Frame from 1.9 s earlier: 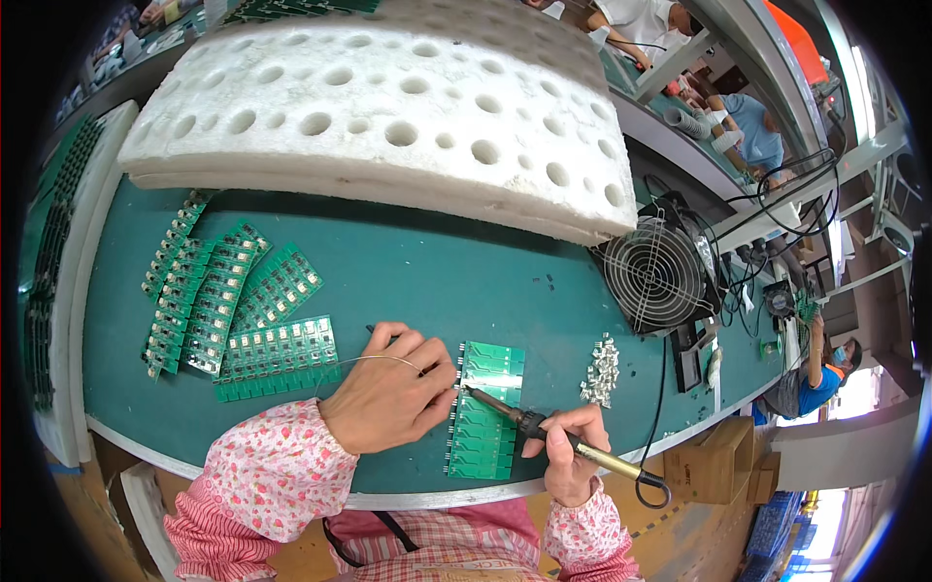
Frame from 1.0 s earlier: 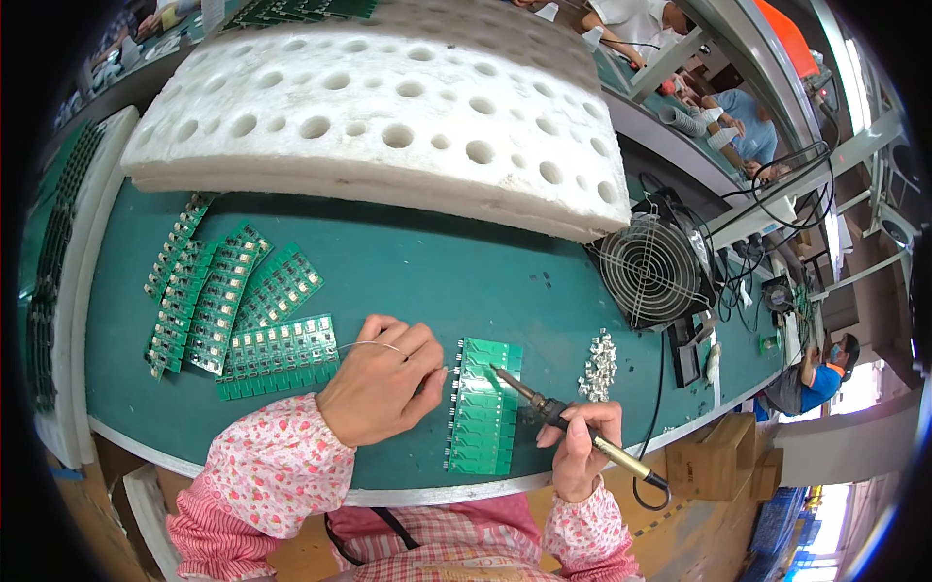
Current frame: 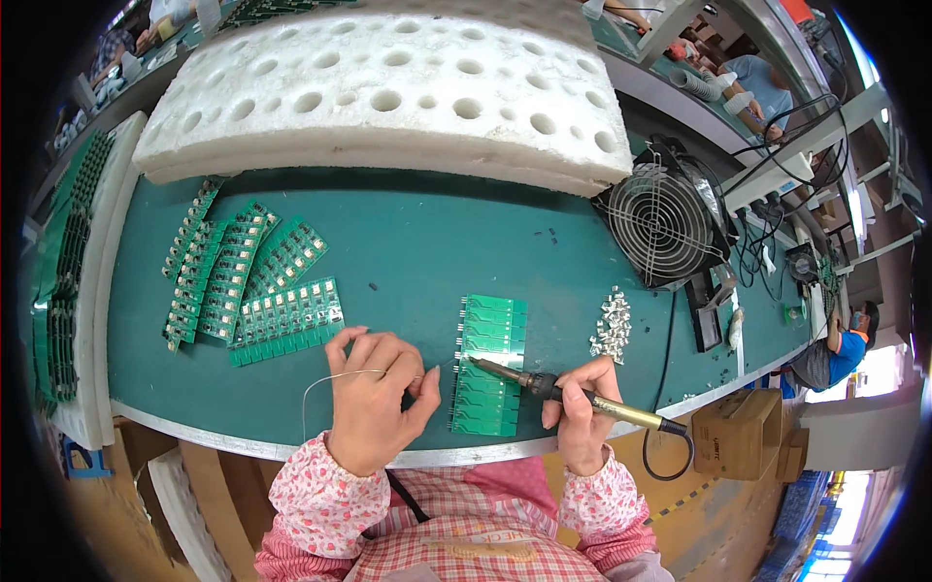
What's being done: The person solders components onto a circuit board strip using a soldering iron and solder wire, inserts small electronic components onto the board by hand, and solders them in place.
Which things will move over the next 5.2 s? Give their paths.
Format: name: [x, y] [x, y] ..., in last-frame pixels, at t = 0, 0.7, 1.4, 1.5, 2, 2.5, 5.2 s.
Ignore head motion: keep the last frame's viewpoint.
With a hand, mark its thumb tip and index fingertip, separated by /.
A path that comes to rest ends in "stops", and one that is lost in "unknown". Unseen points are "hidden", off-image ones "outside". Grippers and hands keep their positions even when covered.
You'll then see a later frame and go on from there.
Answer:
left hand: [425, 373]/[410, 388] [434, 375]/[424, 381] stops
right hand: [568, 379]/[570, 380] [564, 381]/[566, 382] [561, 388]/[565, 386] [567, 386]/[568, 384] [559, 384]/[562, 382] [555, 394]/[561, 388] [568, 394]/[565, 393]

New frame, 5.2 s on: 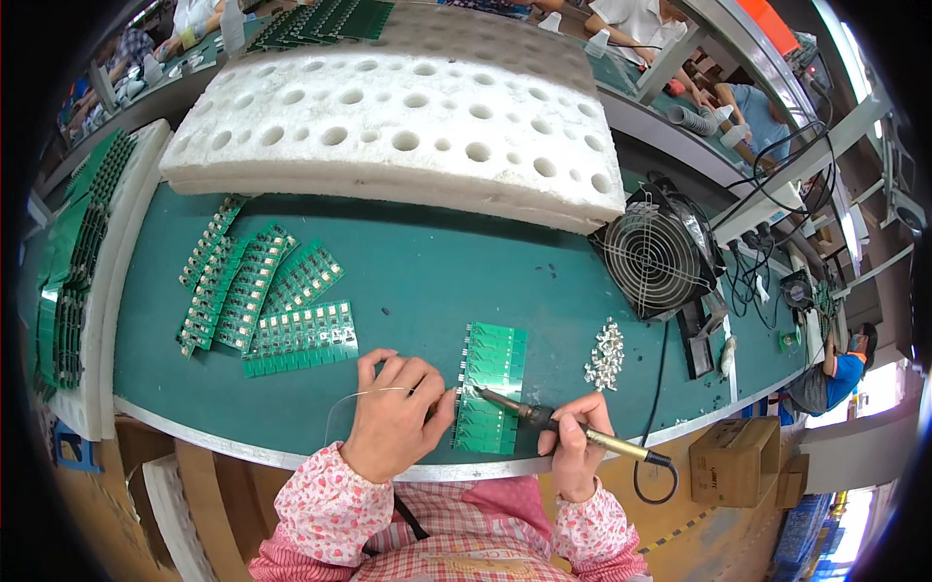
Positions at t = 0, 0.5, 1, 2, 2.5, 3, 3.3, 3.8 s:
soldering iron with gold handle: [558, 425] [555, 437] [551, 437] [549, 437] [547, 443] [536, 437] [525, 417] [511, 442]
thin solder wire: [370, 390] [371, 392] [371, 394] [373, 395] [375, 397] [365, 394] [365, 392] [403, 445]
left hand: [445, 394]/[436, 398] [447, 409]/[436, 413] [449, 408]/[439, 412] [449, 406]/[441, 407] [450, 407]/[442, 407] [442, 400]/[431, 406] [441, 397]/[430, 404] [469, 461]/[455, 459]
right hand: [564, 416]/[562, 416] [561, 426]/[558, 427] [554, 427]/[553, 429] [551, 427]/[550, 429] [545, 434]/[547, 434] [511, 454]/[521, 434] [497, 443]/[507, 412] [490, 465]/[490, 453]

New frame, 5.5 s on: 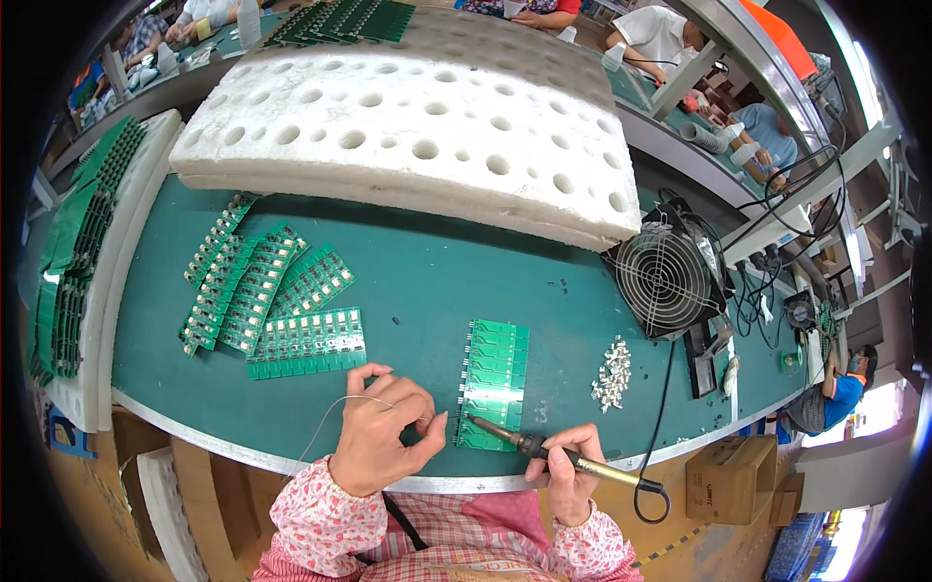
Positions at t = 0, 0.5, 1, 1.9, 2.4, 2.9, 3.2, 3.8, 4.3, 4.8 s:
soldering iron with gold handle: [552, 453] [553, 454] [551, 453] [560, 460] [554, 460] [553, 462] [556, 462] [552, 462] [561, 468] [554, 472]
thin solder wire: [361, 396] [360, 396] [366, 396] [366, 396] [367, 399] [368, 399] [368, 399] [371, 399] [363, 416] [367, 419]
left hand: [439, 418]/[420, 432] [436, 413]/[421, 426] [439, 416]/[423, 428] [439, 421]/[423, 431] [440, 427]/[427, 435] [440, 426]/[428, 434] [440, 425]/[427, 433] [443, 425]/[431, 431] [435, 439]/[423, 446] [438, 445]/[427, 450]
right hand: [552, 446]/[552, 442] [550, 450]/[551, 445] [550, 449]/[550, 444] [567, 456]/[566, 450] [557, 452]/[556, 451] [554, 456]/[553, 453] [555, 456]/[557, 453] [551, 455]/[552, 452] [568, 463]/[568, 458] [555, 466]/[554, 462]

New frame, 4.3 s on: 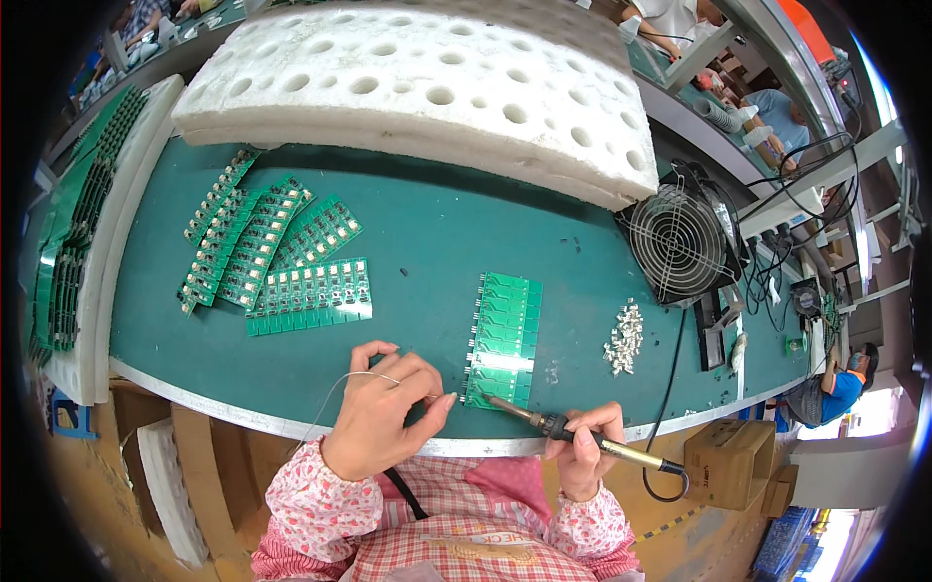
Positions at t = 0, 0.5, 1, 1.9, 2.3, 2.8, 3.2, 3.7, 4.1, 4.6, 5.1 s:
soldering iron with gold handle: [571, 432] [563, 436] [563, 437] [563, 436] [560, 436] [577, 345] [623, 372] [652, 380] [646, 382] [640, 385] [631, 397]
thin solder wire: [366, 372] [370, 377] [373, 378] [377, 379] [368, 377] [361, 363] [395, 410] [393, 340] hidden hidden hidden
green circuit board strip: [502, 342] [502, 342] [502, 342] [502, 342] [502, 342] [502, 342] [555, 323] [520, 352] [511, 349] [517, 358] [525, 359]
right hand: [579, 427]/[577, 421] [565, 429]/[563, 426] [564, 431]/[562, 427] [561, 430]/[561, 426] [560, 429]/[561, 424] [529, 364]/[566, 319] [550, 359]/[608, 324] [582, 381]/[625, 350] unknown

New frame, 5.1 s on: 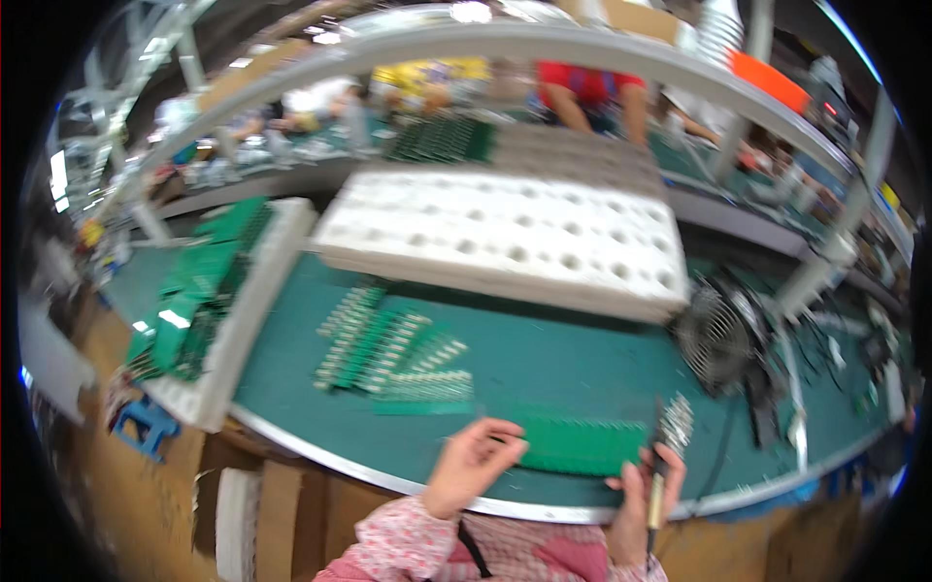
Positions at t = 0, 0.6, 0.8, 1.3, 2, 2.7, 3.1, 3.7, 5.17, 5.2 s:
soldering iron with gold handle: [658, 466] [659, 450] [660, 446] [640, 451] [637, 452] [741, 486] [798, 438] [785, 411] stops
thin solder wire: hidden hidden hidden hidden [417, 163] [308, 298] [326, 291] [449, 438] [514, 390] [517, 392]
green circuit board strip: [582, 445] [573, 440] [557, 374] [482, 137] [497, 145] stops
green circuit board strip: [349, 307] [349, 307] [349, 307] hidden hidden [339, 308] [340, 296] [551, 449] [563, 452] [565, 456]
left hand: [517, 449]/[516, 437] [510, 442]/[512, 441] [476, 379]/[480, 378] [466, 148]/[465, 150] [453, 178]/[447, 176] [338, 319]/[318, 312] [324, 316]/[319, 304] [496, 442]/[523, 431] [558, 461]/[563, 412] [563, 462]/[565, 413]
right hand: [627, 470]/[657, 448] [632, 451]/[655, 430] [620, 450]/[643, 427] [602, 468]/[616, 445] [604, 470]/[620, 452] [740, 487]/[741, 473] [799, 433]/[793, 429] [686, 452]/[662, 441] [570, 406]/[574, 410] [582, 401]/[582, 410]

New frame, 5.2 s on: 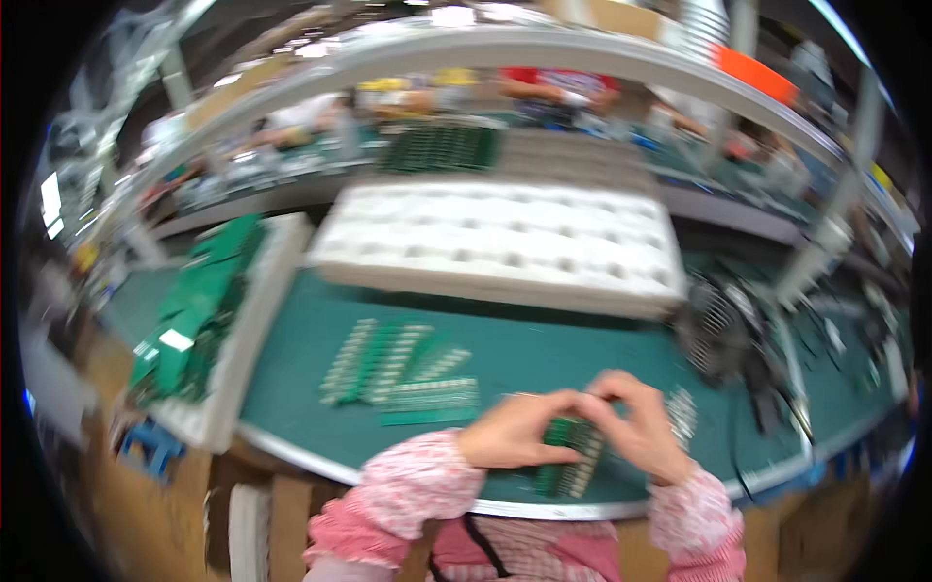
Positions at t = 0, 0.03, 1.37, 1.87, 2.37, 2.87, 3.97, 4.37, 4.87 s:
thin solder wire: [518, 394] [521, 396] [380, 537] outside [548, 358] [564, 360] [561, 365] stops
green circuit board strip: [571, 451] [573, 454] [635, 241] [410, 37] [542, 409] [547, 417] [539, 421] stops
tiny metal electronic component: hidden hidden hidden hidden hidden [685, 442] [614, 436] [584, 431] [568, 387]
left hand: [567, 460]/[568, 412] [572, 460]/[570, 413] [638, 87]/[608, 121] outside [534, 395]/[535, 381] [550, 397]/[551, 382] [557, 403]/[553, 391] [557, 406]/[554, 389] [563, 411]/[554, 389]
right hand: [575, 406]/[578, 409] [587, 400]/[587, 409] [375, 575]/[362, 552] outside [669, 480]/[675, 467] [688, 449]/[694, 447] [587, 480]/[588, 464] [593, 431]/[591, 425] [575, 388]/[571, 389]

